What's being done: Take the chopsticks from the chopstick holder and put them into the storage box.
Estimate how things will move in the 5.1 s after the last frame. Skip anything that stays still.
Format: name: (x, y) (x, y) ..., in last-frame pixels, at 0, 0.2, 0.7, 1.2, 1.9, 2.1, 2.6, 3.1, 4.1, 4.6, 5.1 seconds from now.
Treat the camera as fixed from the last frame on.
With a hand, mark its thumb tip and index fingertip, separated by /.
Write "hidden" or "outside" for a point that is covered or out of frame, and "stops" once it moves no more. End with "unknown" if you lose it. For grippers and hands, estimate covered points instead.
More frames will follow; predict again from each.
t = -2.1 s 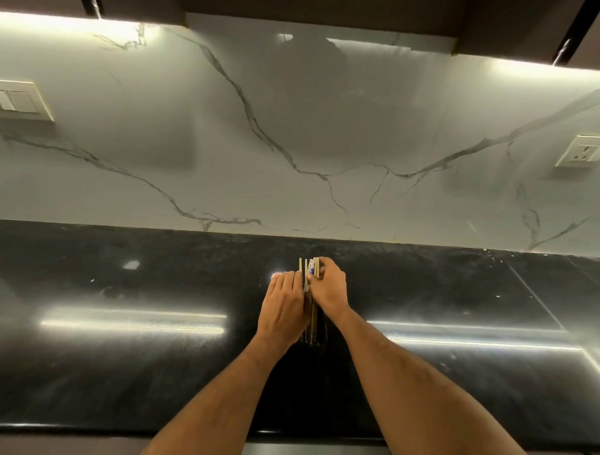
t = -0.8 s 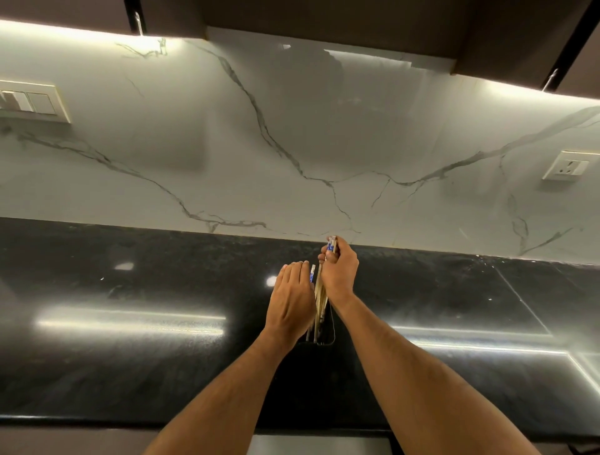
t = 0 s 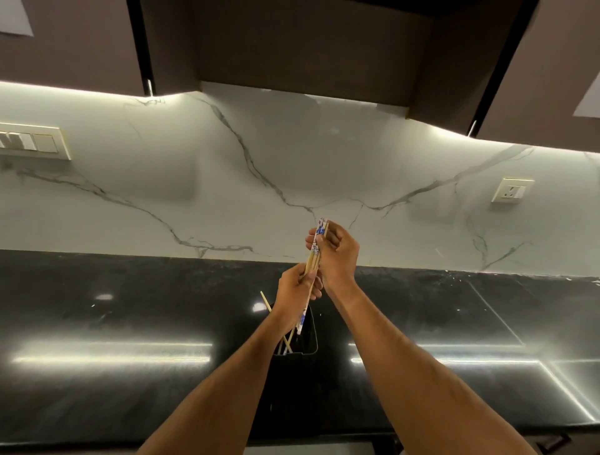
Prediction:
large bunch of wooden chopsticks: (312, 267) (317, 276) (320, 294) (309, 315) (307, 296) (303, 294) (300, 290) (320, 285) (324, 324) (325, 327) (321, 334)
left hand: (310, 271)/(319, 276) (315, 279)/(327, 284) (322, 295)/(332, 296) (306, 303)/(312, 306) (305, 291)/(312, 284) (298, 293)/(301, 284) (298, 286)/(305, 277) (323, 301)/(332, 296) (321, 341)/(330, 335) (320, 347)/(331, 342) (320, 349)/(330, 345)
right hand: (320, 238)/(320, 226) (325, 244)/(328, 235) (336, 259)/(334, 257) (364, 260)/(366, 257) (357, 289)/(363, 285) (344, 300)/(342, 295) (326, 320)/(310, 323) (343, 309)/(318, 300) (325, 292)/(336, 254) (329, 296)/(337, 259) (326, 300)/(339, 260)

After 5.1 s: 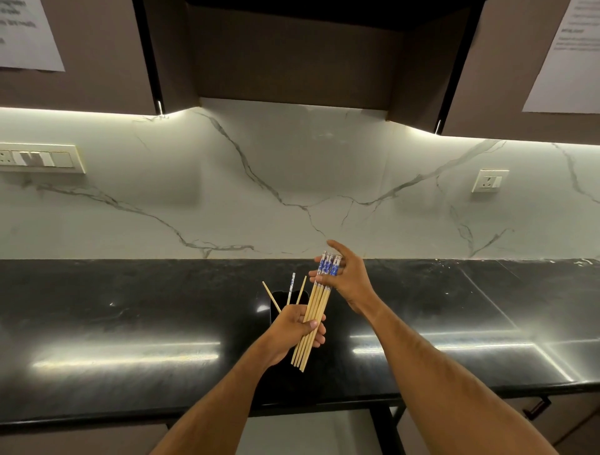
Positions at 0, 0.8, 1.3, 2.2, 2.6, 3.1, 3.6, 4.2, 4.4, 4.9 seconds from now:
large bunch of wooden chopsticks: (315, 310) (316, 318) (304, 328) (308, 422) outside outside outside outside outside hidden
left hand: (315, 322)/(323, 318) (317, 331)/(324, 327) (295, 340)/(299, 333) (293, 443)/(296, 424) outside outside outside outside outside outside
right hand: (318, 280)/(328, 246) (321, 289)/(327, 260) (315, 313)/(316, 277) (329, 431)/(325, 429) outside outside outside outside outside outside

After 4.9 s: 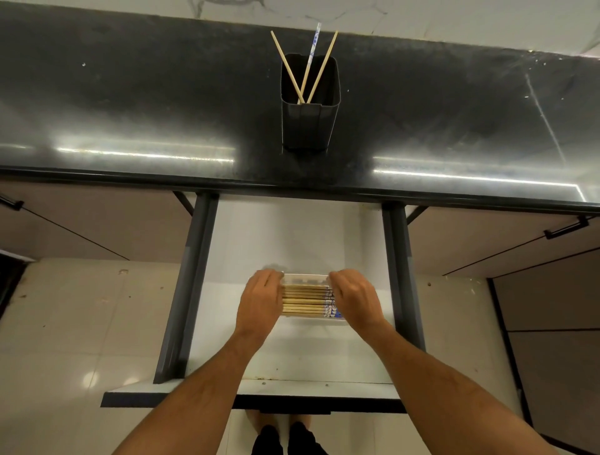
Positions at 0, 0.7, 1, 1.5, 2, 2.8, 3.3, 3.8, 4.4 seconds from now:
three wooden chopsticks: (305, 80) (305, 80) (305, 80) (305, 80) (305, 80) (309, 78) (311, 72) (309, 69) (311, 30)
left hand: (294, 289)/(284, 274) (246, 274)/(257, 284) (246, 275)/(257, 283) (262, 230)/(257, 223) (282, 73)/(275, 68) (290, 44)/(292, 52) (307, 45)/(312, 53) (311, 38)/(310, 49) (319, 3)/(329, 10)
right hand: (327, 288)/(333, 284) (371, 274)/(355, 287) (367, 273)/(355, 287) (343, 230)/(350, 229) (344, 81)/(360, 73) (327, 41)/(334, 31) (315, 32)/(317, 17) (306, 29)/(309, 15) outside

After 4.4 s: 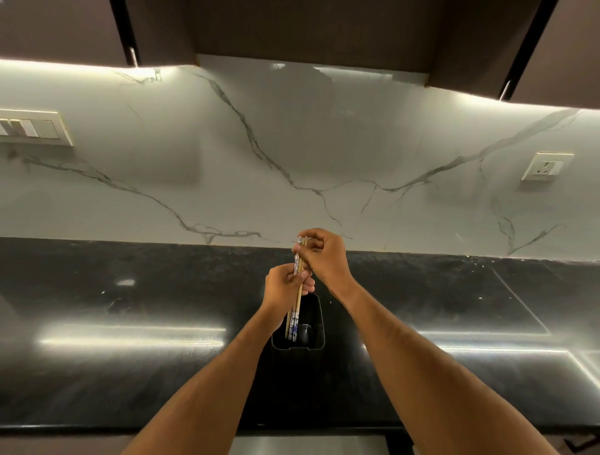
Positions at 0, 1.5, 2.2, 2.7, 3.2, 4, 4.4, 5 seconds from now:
three wooden chopsticks: (297, 289) (284, 267) (277, 273) (278, 309) (294, 312) (295, 317) (297, 320) (298, 322)
left hand: (302, 273)/(310, 277) (261, 251)/(268, 248) (259, 261)/(266, 260) (295, 317)/(295, 317) (294, 322)/(298, 327) (298, 326)/(300, 331) (301, 329)/(303, 333) (302, 330)/(302, 335)
right hand: (297, 249)/(300, 240) (341, 294)/(334, 293) (331, 304)/(326, 297) (336, 308)/(332, 302) (346, 314)/(345, 295) (344, 306)/(344, 289) (345, 306)/(344, 291) (350, 311)/(347, 302)

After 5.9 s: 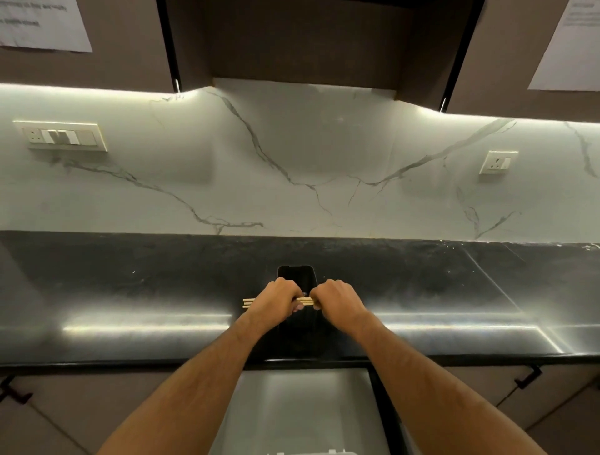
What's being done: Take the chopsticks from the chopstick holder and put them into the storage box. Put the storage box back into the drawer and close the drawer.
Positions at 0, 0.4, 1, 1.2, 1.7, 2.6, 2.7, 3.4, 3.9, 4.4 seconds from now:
three wooden chopsticks: (300, 301) (303, 368) outside outside outside outside hidden hidden hidden hidden
white plastic storage box: (333, 452) (333, 452) (333, 452) (333, 452) (333, 452) (333, 452) (333, 452) outside outside outside
left hand: (302, 302)/(302, 305) (282, 369)/(286, 367) outside outside outside outside outside outside stops
right hand: (320, 301)/(317, 303) (329, 368)/(325, 368) outside outside outside outside outside outside outside outside

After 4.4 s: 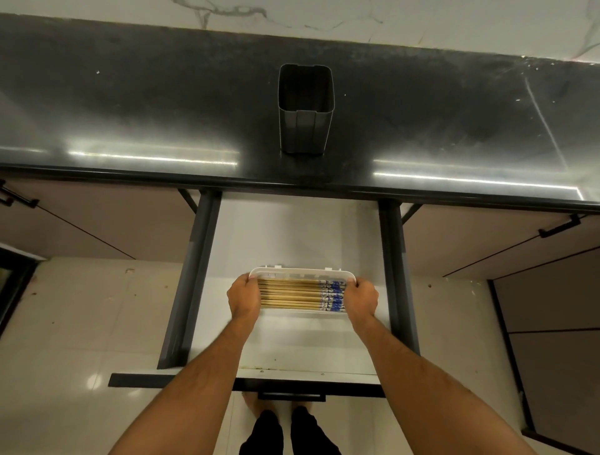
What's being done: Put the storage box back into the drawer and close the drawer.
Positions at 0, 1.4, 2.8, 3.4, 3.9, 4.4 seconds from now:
white plastic storage box: (302, 291) (294, 335) (294, 335) hidden hidden hidden
kitchen drawer with white interior: (292, 292) (292, 292) (293, 231) (292, 215) (294, 210) (299, 207)
left hand: (250, 275)/(260, 278) (261, 451)/(256, 421) (286, 291)/(298, 262) (294, 232)/(298, 217) (292, 229)/(294, 213) (298, 222)/(297, 208)
right hand: (352, 279)/(348, 285) (304, 452)/(319, 414) (309, 285)/(306, 282) (307, 222)/(305, 215) (308, 220)/(306, 214) (306, 227)/(302, 209)

